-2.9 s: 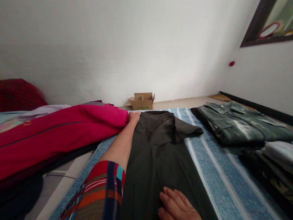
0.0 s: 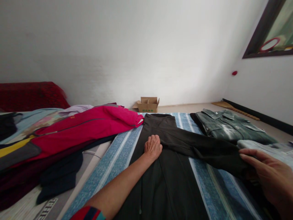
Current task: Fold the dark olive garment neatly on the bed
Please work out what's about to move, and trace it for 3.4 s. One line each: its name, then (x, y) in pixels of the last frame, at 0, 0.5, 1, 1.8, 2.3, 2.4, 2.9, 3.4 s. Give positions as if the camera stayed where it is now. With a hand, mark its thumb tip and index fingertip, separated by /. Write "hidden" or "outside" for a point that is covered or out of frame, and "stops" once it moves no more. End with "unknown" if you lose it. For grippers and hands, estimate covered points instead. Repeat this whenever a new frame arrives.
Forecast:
left hand: (160, 145)/(158, 141) (158, 144)/(157, 142) (158, 146)/(157, 144) (155, 146)/(156, 144) (160, 145)/(160, 139) (160, 145)/(159, 139) (160, 139)/(159, 132) (164, 142)/(160, 135)

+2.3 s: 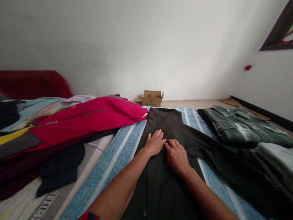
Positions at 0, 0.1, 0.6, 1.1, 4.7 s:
left hand: (165, 141)/(164, 134) (165, 141)/(164, 134) (165, 134)/(163, 127) (169, 138)/(165, 131) (156, 133)/(155, 123)
right hand: (168, 150)/(165, 145) (169, 150)/(165, 145) (169, 151)/(165, 145) (213, 145)/(215, 146) outside

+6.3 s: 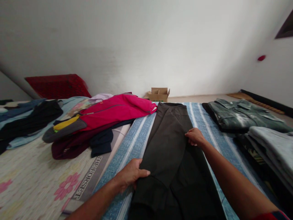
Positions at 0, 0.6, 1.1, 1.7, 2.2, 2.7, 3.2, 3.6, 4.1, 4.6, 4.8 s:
dark olive long-sleeved top: (173, 147) (174, 148) (173, 149) (173, 144) (171, 138) (172, 137) (172, 137) (171, 139) (172, 139) (173, 138) (173, 141)
left hand: (153, 173)/(152, 167) (152, 173)/(148, 165) (155, 189)/(150, 175) (166, 185)/(165, 162) (171, 119)/(172, 117) (170, 112)/(171, 110) (171, 109)/(172, 106) (178, 115)/(172, 112) (179, 115)/(175, 112) (181, 115)/(176, 112) (181, 117)/(177, 114)
right hand: (186, 136)/(186, 139) (188, 135)/(188, 138) (188, 135)/(188, 138) (187, 134)/(187, 135) (171, 137)/(173, 129) stops

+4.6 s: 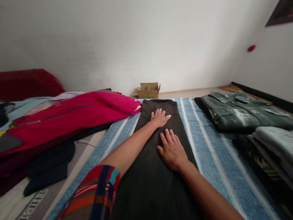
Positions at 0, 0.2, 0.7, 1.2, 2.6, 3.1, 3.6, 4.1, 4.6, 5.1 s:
dark olive long-sleeved top: (160, 147) (161, 151) (161, 174) (161, 181) stops
left hand: (170, 116)/(164, 112) (170, 119)/(165, 115) (158, 187)/(156, 163) outside/(152, 186) outside outside outside outside outside outside
right hand: (158, 147)/(161, 134) (158, 147)/(162, 135) (161, 151)/(166, 136) (156, 184)/(162, 158) outside outside outside outside outside outside

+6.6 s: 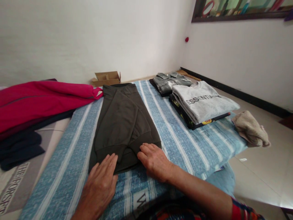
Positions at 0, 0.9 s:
right hand: (142, 160)/(140, 159) (148, 165)/(139, 158)

